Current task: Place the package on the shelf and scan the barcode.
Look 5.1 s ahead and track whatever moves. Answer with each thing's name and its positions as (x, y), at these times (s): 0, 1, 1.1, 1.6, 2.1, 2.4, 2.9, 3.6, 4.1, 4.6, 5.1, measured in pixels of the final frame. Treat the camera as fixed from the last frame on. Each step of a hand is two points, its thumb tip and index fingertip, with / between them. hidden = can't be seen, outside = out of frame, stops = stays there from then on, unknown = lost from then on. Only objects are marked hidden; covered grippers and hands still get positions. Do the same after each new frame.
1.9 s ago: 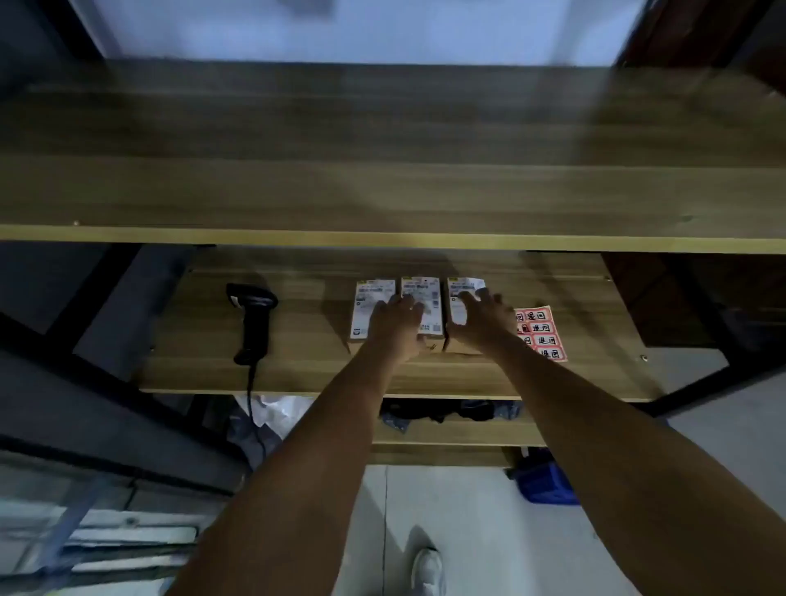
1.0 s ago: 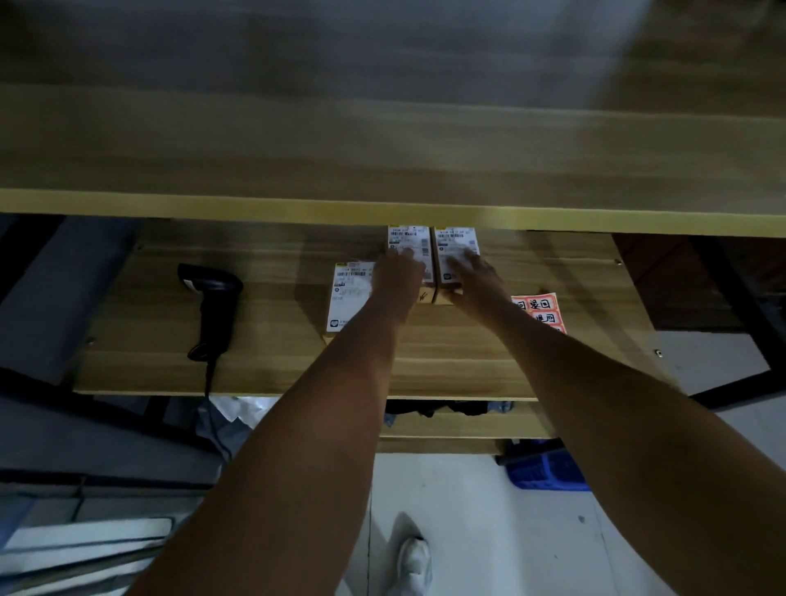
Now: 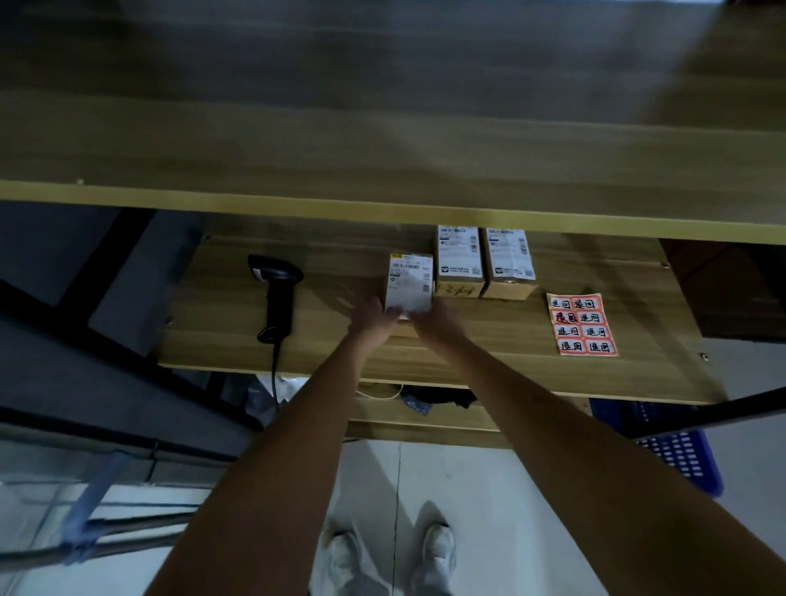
small cardboard box with white shipping label: (409, 286) (230, 313) (218, 314) (216, 320) (302, 301) (328, 298) (331, 303) (332, 303) (330, 303) (310, 298) (226, 304)
black corded barcode scanner: (279, 295) (281, 284) (280, 287) (294, 289) (358, 306) (360, 317) (334, 318) (340, 319) (338, 318) (350, 313) (305, 287)
left hand: (401, 305)/(393, 306) (238, 342)/(233, 329) (227, 343)/(224, 330) (225, 348)/(224, 336) (306, 330)/(298, 317) (336, 327)/(329, 312) (330, 336)/(322, 316) (335, 343)/(326, 319) (337, 339)/(326, 317) (315, 328)/(306, 314) (233, 327)/(230, 315)
right hand: (410, 308)/(415, 308) (286, 304)/(290, 300) (265, 302)/(282, 295) (277, 298)/(280, 301) (335, 317)/(339, 308) (331, 327)/(341, 318) (304, 328)/(319, 331) (313, 335)/(325, 332) (307, 332)/(323, 327) (331, 324)/(351, 310) (295, 298)/(299, 290)

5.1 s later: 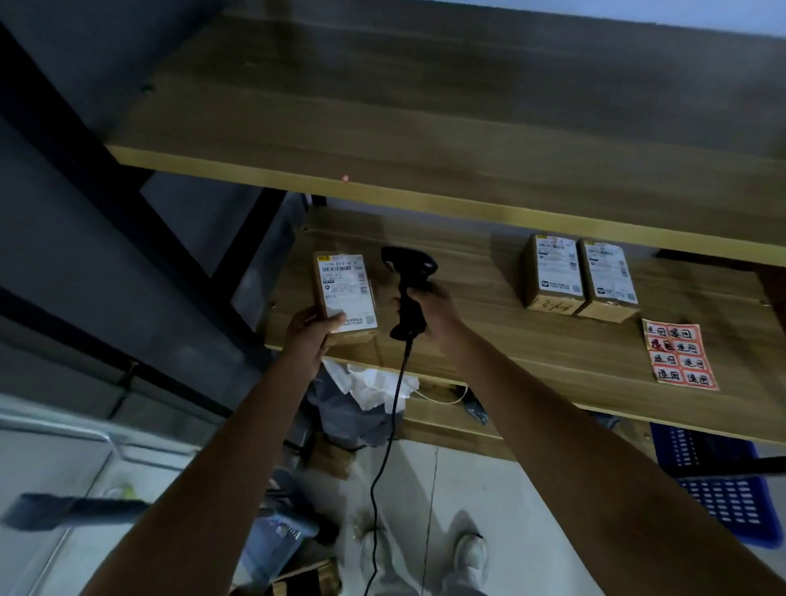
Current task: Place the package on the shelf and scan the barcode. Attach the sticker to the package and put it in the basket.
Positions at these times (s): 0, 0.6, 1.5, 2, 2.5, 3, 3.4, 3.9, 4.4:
small cardboard box with white shipping label: (345, 296) (338, 299) (377, 292) (495, 309) (593, 353) (607, 357) stops
black corded barcode scanner: (410, 288) (382, 276) (404, 267) (388, 285) stops
left hand: (348, 319)/(341, 307) (341, 325)/(334, 312) (375, 319)/(364, 304) (487, 334)/(486, 321) (580, 374)/(570, 363) (592, 371)/(574, 363) (595, 364)/(580, 351) (676, 362)/(659, 340) (668, 356)/(652, 347)
right hand: (404, 296)/(405, 289) (379, 283)/(384, 278) (405, 278)/(396, 289) (515, 312)/(508, 313) (599, 352)/(592, 356) (614, 352)/(602, 359) (619, 345)/(611, 357) (709, 358)/(701, 356) (693, 370)/(692, 353)

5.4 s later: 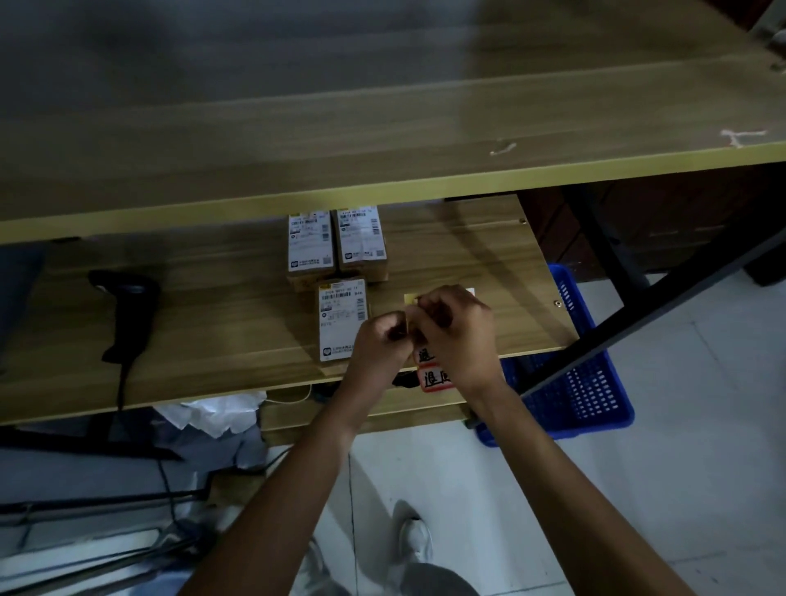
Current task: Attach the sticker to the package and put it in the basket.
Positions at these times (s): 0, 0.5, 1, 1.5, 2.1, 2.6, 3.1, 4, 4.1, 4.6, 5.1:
sheet of red and white stickers: (437, 344) (432, 340) (433, 342) (434, 338) (428, 336) (448, 335) (462, 287) stops
small red-bordered sticker with black characters: hidden hidden hidden (413, 307) (409, 304) (378, 294) (378, 321) (355, 318) (352, 313) (349, 287) (350, 281)
left hand: (417, 336)/(425, 341) (421, 326)/(420, 336) (415, 328)/(420, 333) (412, 326)/(421, 323) (404, 298)/(395, 299) (374, 289)/(373, 293) (371, 318)/(368, 318) (349, 316)/(347, 320) (342, 314)/(343, 318) (337, 287)/(336, 289) (339, 281)/(338, 284)
right hand: (416, 309)/(422, 313) (423, 297)/(424, 304) (419, 300)/(419, 307) (445, 281)/(462, 268) (434, 306)/(433, 305) (455, 308)/(454, 310) (462, 268)/(467, 269) (349, 319)/(359, 326) (351, 318)/(356, 324) (360, 286)/(355, 287) (357, 276)/(358, 274)

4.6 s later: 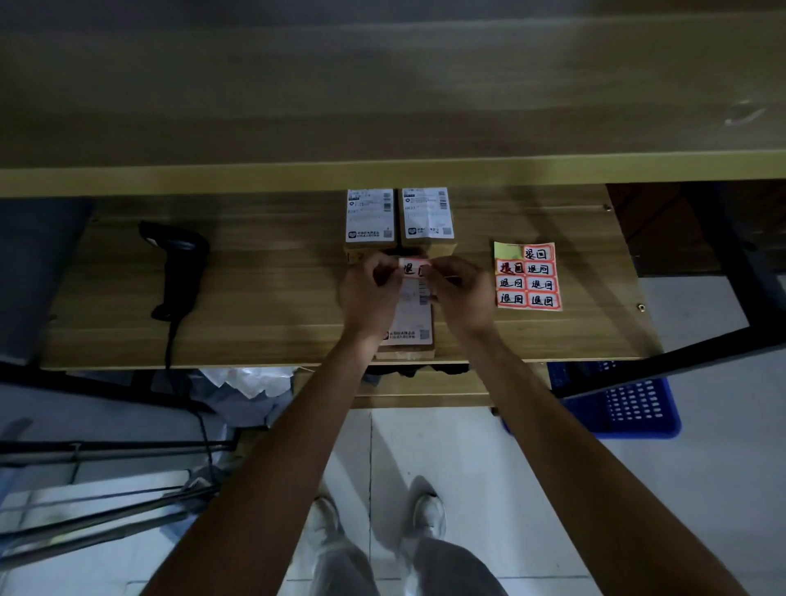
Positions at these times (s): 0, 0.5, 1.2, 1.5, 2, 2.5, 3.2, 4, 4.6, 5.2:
small cardboard box with white shipping label: (404, 308) (404, 308) (404, 308) (404, 308) (404, 308) (414, 308) (412, 327) (414, 333) stops
small red-bordered sticker with black characters: (414, 268) (414, 261) (418, 266) (417, 267) (418, 267) (416, 268) (412, 288) stops
left hand: (402, 267)/(401, 270) (403, 260)/(402, 263) (403, 258)/(399, 268) (404, 259)/(397, 266) (400, 258)/(393, 261) (403, 265)/(361, 253) (389, 277)/(388, 283) (400, 277)/(389, 277) (398, 278)/(388, 278) (383, 277)/(391, 285)
right hand: (427, 269)/(422, 270) (422, 256)/(423, 254) (434, 261)/(434, 262) (431, 260)/(435, 262) (434, 259)/(439, 262) (428, 262)/(448, 255) (425, 271)/(427, 290) stops

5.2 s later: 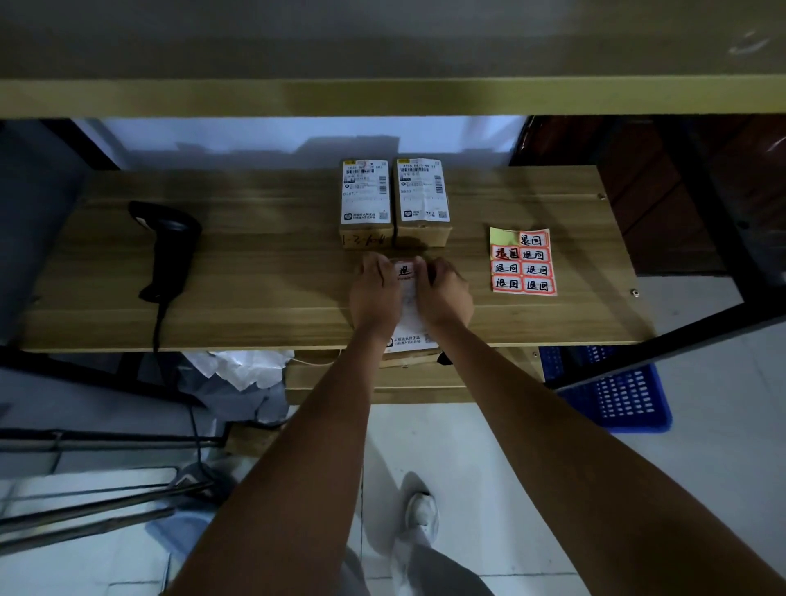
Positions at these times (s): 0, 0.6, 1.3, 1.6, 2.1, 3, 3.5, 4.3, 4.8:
small cardboard box with white shipping label: (408, 311) (408, 311) (409, 310) (409, 311) (406, 310) (397, 311) (456, 352) (760, 502) outside
small red-bordered sticker with black characters: (408, 270) (412, 269) (409, 271) (409, 271) (413, 269) (411, 264) (480, 306) outside outside
left hand: (378, 258)/(386, 268) (397, 261)/(382, 262) (386, 259)/(382, 264) (391, 259)/(382, 263) (367, 268)/(364, 265) (393, 319)/(374, 291) (451, 362)/(425, 323) (749, 511)/(735, 481) outside/(762, 436)
right hand: (418, 257)/(424, 275) (412, 256)/(420, 279) (423, 258)/(422, 270) (415, 259)/(419, 265) (443, 262)/(427, 291) (408, 314)/(424, 300) (473, 362)/(485, 343) (773, 509)/outside outside

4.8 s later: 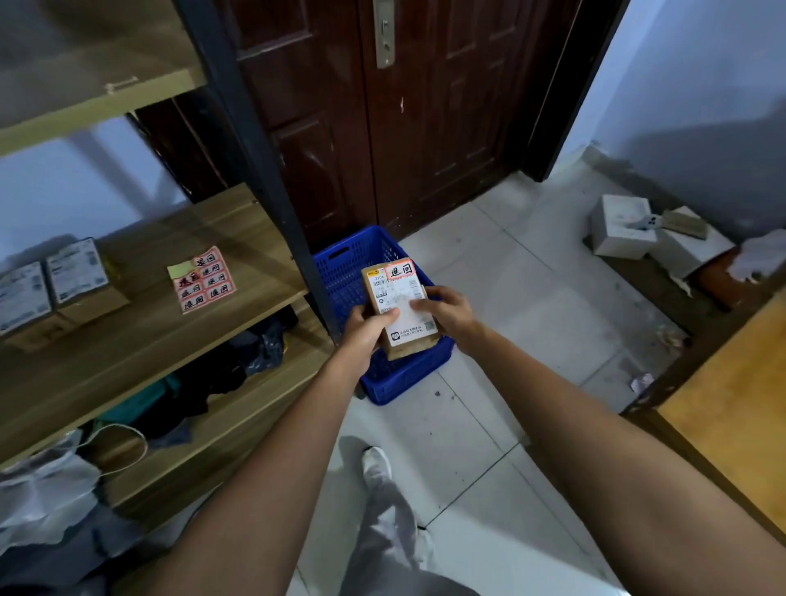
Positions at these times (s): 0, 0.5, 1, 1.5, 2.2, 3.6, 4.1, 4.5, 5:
small cardboard box with white shipping label: (400, 306) (392, 243) (413, 252) (403, 312) (383, 352) (388, 365) stops
small red-bordered sticker with black characters: (399, 270) (395, 231) (404, 245) (395, 301) (375, 340) (379, 360) stops
left hand: (398, 315)/(383, 306) (398, 279)/(388, 274) (403, 283)/(395, 280) (388, 324)/(385, 325) (375, 351)/(373, 350) (373, 355)/(367, 357) (371, 322)/(369, 320) (386, 301)/(384, 300) (331, 336)/(325, 336)
right hand: (413, 302)/(418, 291) (409, 267)/(414, 259) (414, 275)/(414, 268) (399, 321)/(401, 315) (380, 351)/(380, 346) (389, 355)/(392, 355) (391, 318)/(391, 315) (407, 287)/(405, 287) (386, 298)/(381, 293)

